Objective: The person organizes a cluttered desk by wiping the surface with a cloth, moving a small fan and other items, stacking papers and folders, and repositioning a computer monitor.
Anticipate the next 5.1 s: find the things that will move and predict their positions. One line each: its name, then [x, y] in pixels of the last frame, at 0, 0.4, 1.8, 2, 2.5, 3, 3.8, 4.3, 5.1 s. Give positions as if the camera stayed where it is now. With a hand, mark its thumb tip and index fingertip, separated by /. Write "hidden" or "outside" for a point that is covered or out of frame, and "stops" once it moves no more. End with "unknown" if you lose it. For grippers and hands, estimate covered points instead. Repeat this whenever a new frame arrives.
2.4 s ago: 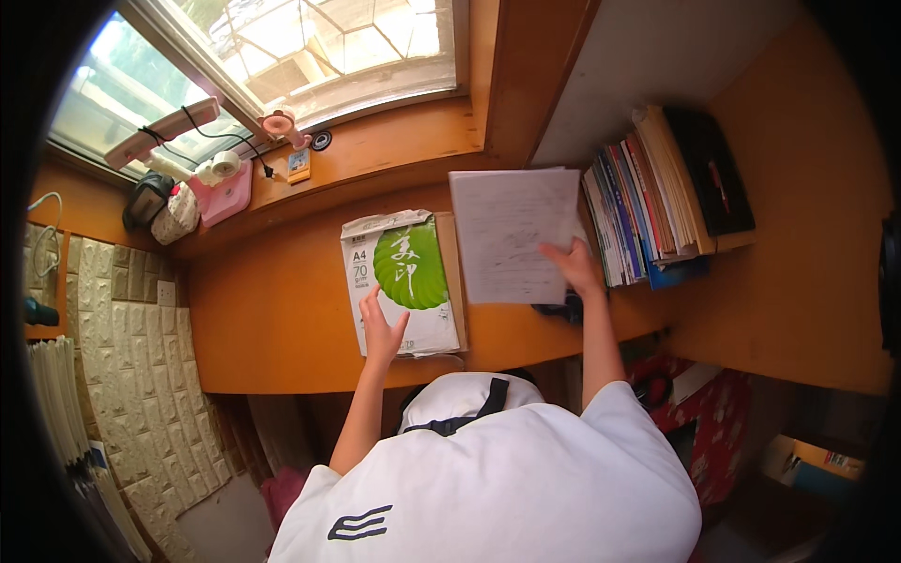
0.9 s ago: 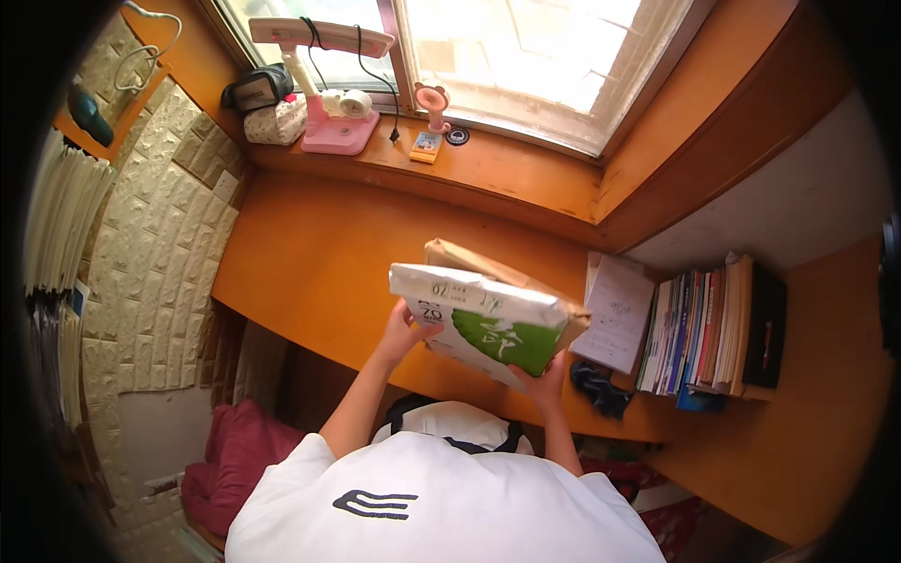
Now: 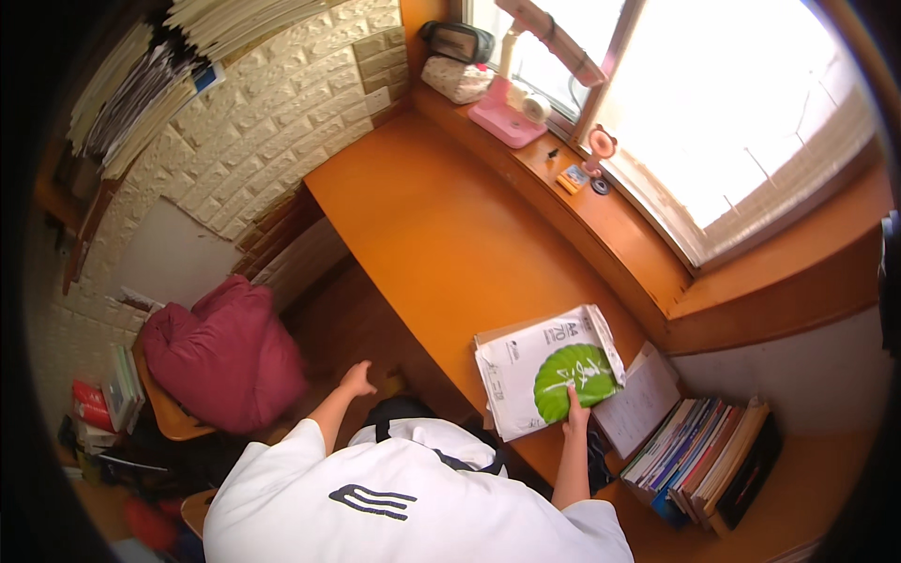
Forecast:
green and white A4 paper pack: [549, 370] [503, 323] [401, 145] stops
white handwritten paper sheets: [639, 401] [639, 401] [639, 401] [639, 401] [639, 401] [639, 401] [630, 398] [539, 370] [539, 371]
left hand: [376, 392]/[369, 363] [328, 419]/[326, 408] [297, 339]/[296, 333] [299, 349]/[297, 344] [308, 362]/[309, 361] [358, 318]/[363, 316] [534, 395]/[532, 384] [511, 372]/[513, 360] [495, 340]/[492, 354]
right hand: [571, 387]/[578, 383] [533, 340]/[536, 340] [415, 152]/[427, 170] [442, 204]/[442, 208] [456, 366]/[473, 364] [561, 427]/[579, 431] [607, 437]/[621, 437] [609, 418]/[626, 429] [525, 412]/[532, 401]

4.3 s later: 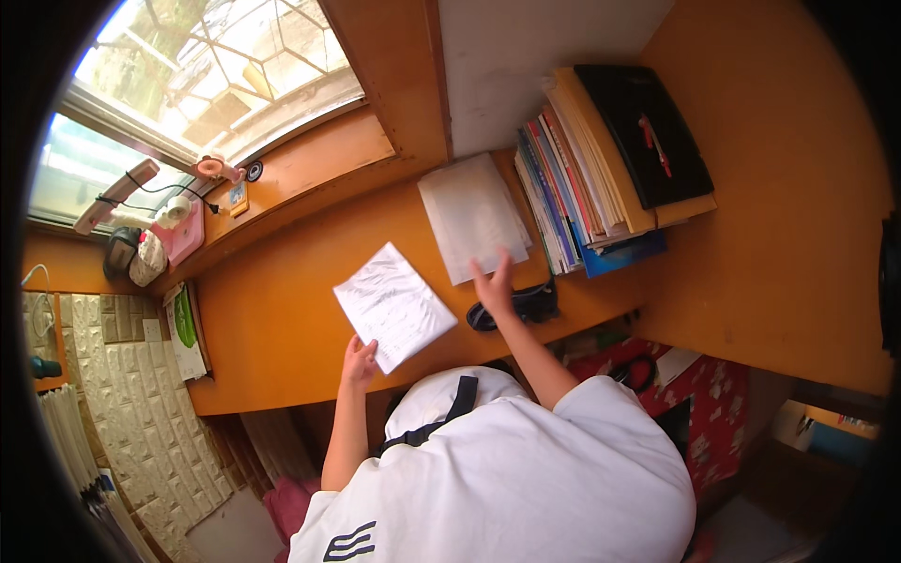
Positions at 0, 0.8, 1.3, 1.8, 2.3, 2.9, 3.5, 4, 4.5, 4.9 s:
clear folder with cream paper: [474, 217] [474, 217] [474, 217] [474, 217] [474, 217] [474, 217] [475, 212] [370, 308] [382, 322] [382, 322]
left hand: [375, 342]/[370, 330] [351, 334]/[368, 339] [366, 339]/[367, 338] [369, 344]/[353, 332] [369, 342]/[356, 337] [366, 348]/[352, 345] [366, 347]/[352, 346] [355, 335]/[354, 346] [367, 340]/[351, 343] [366, 339]/[349, 342]
right hand: [470, 264]/[501, 245] [406, 356]/[398, 345] [388, 375]/[380, 370] [424, 314]/[431, 307] [409, 310]/[415, 308] [451, 245]/[477, 220] [500, 217]/[520, 201] [405, 320]/[412, 306] [464, 244]/[480, 229] [507, 231]/[535, 212]

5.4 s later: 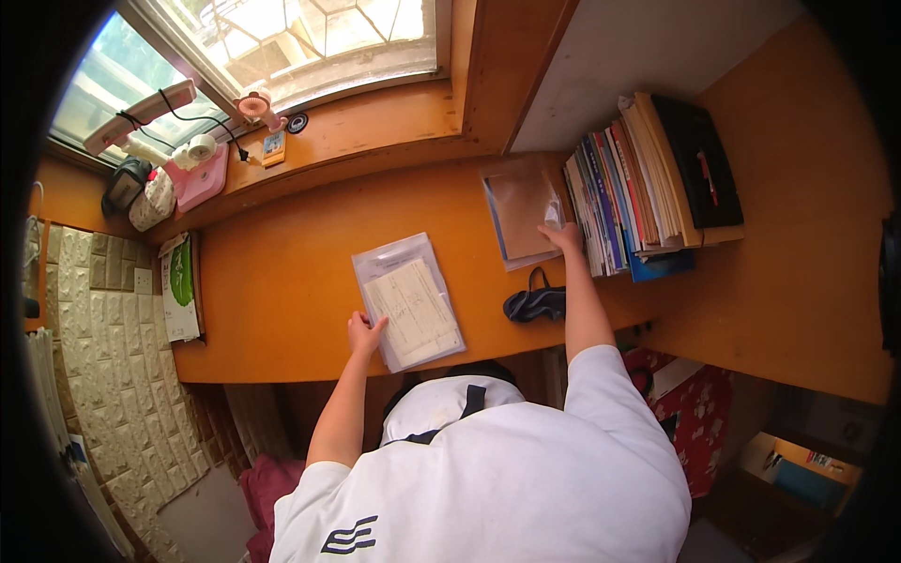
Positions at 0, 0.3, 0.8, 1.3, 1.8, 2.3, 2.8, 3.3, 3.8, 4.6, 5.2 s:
clear folder with cream paper: [408, 303] [407, 303] [368, 279] [368, 279] [379, 245] [403, 278] [443, 299] [415, 261] [407, 261] [416, 254] [420, 252]
brown notebook with blue spine in clear sleeve: [524, 214] [525, 212] [447, 341] [401, 298] [420, 293] [425, 296] [436, 303] [435, 304] [438, 303] [442, 308] [442, 313]
left hand: [386, 319]/[366, 320] [385, 320]/[364, 320] [438, 353]/[431, 331] [384, 321]/[369, 321] [398, 319]/[395, 311] [406, 315]/[378, 271] [404, 322]/[392, 291] [396, 292]/[385, 289] [418, 308]/[406, 310] [407, 314]/[392, 301] [410, 308]/[400, 301]
right hand: [539, 229]/[557, 231] [541, 220]/[552, 214] [467, 306]/[458, 287] [434, 308]/[455, 282] [440, 297]/[443, 278] [445, 316]/[455, 277] [453, 304]/[482, 265] [447, 280]/[470, 254] [454, 298]/[474, 270] [469, 293]/[483, 281] [474, 293]/[484, 292]

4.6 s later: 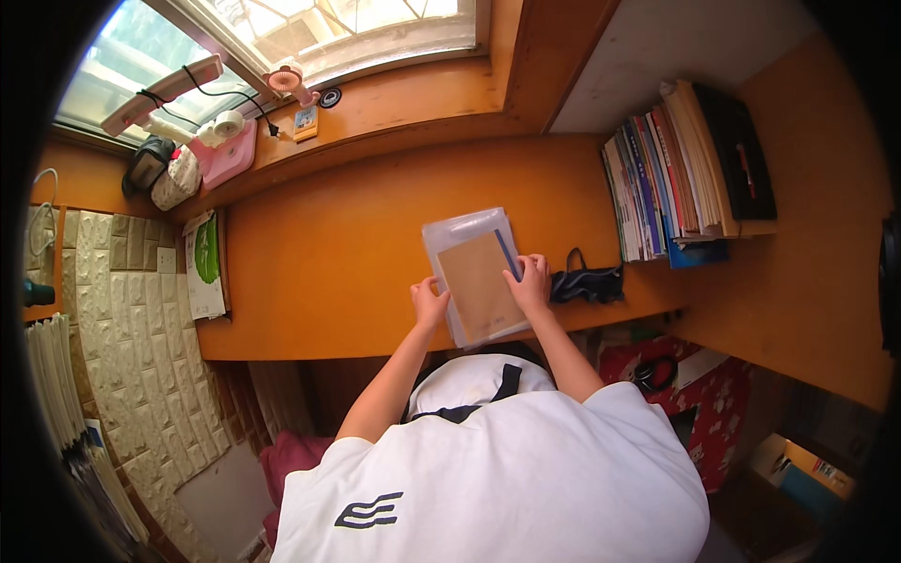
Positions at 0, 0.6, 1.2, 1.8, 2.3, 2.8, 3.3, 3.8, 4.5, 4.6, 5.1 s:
clear folder with cream paper: [467, 229] [475, 227] [478, 225] [546, 274] [505, 253] [303, 333] [184, 442] [110, 311] hidden hidden hidden
brown notebook with blue spine in clear sleeve: [480, 286] [481, 291] [478, 284] [499, 283] [479, 259] [409, 325] [298, 405] [173, 304] [205, 270] [204, 267] [186, 282]
left hand: [443, 291]/[428, 277] [447, 284]/[438, 277] [444, 277]/[428, 270] [466, 296]/[460, 265] [447, 272]/[442, 261] [397, 345]/[387, 325] [299, 427]/[303, 418] [200, 447]/[183, 445] [143, 422]/[127, 423] stops
right hand: [508, 272]/[522, 260] [513, 271]/[523, 272] [503, 267]/[522, 259] [518, 288]/[520, 271] [500, 270]/[502, 256] [452, 312]/[445, 304] [325, 392]/[329, 379] [191, 296]/[196, 290] [212, 273]/[223, 265] [211, 272]/[221, 264] [203, 282]/[209, 273]

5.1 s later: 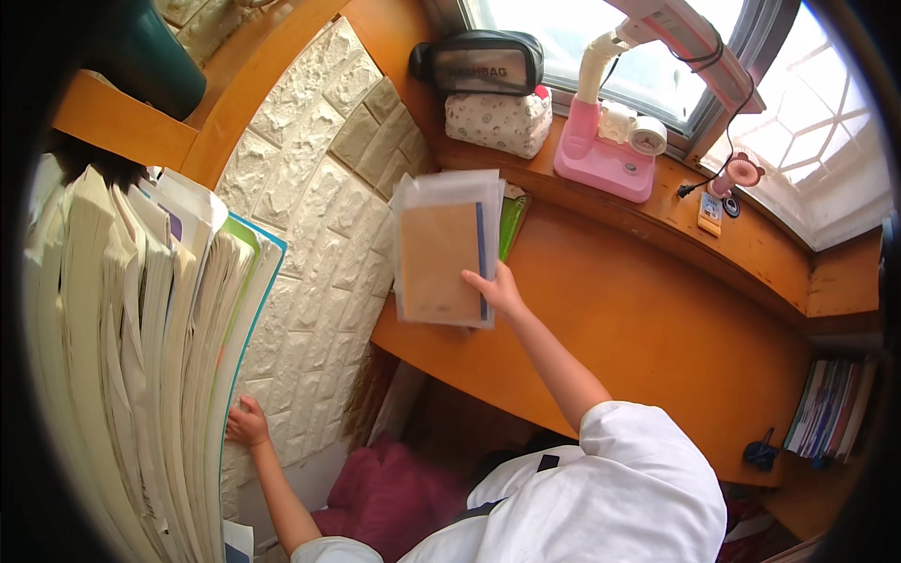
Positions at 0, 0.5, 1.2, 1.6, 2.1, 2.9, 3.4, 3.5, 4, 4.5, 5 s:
brown notebook with blue spine in clear sleeve: [443, 258] [449, 235] stops
right hand: [465, 272]/[470, 261] [453, 239]/[465, 239] [444, 260]/[480, 248] [451, 270]/[467, 256] [545, 352]/[546, 339] [584, 503]/[590, 501] [664, 539]/[671, 532] [664, 552]/[669, 544] outside/[682, 562] outside outside

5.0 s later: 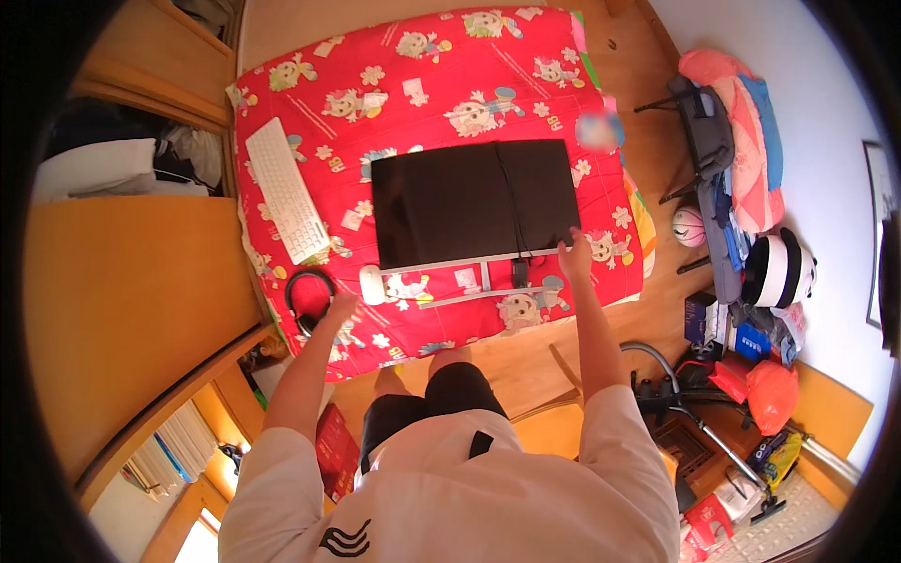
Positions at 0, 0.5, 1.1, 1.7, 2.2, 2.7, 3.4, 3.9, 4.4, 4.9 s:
black computer monitor: [474, 203] [476, 207] [467, 230] [360, 290] [292, 518] outside outside outside outside outside
left hand: [358, 295]/[360, 301] [386, 241]/[382, 242] [355, 264]/[357, 267] [248, 381]/[253, 366] [306, 562]/[301, 550] outside outside outside outside outside
right hand: [563, 240]/[575, 228] [568, 210]/[575, 227] [573, 235]/[579, 255] [576, 239]/[564, 230] [355, 429]/[360, 395] [231, 504]/[231, 492] [212, 499]/[212, 489] [225, 495]/[225, 486] [229, 490]/[235, 484] [217, 517]/[223, 512]

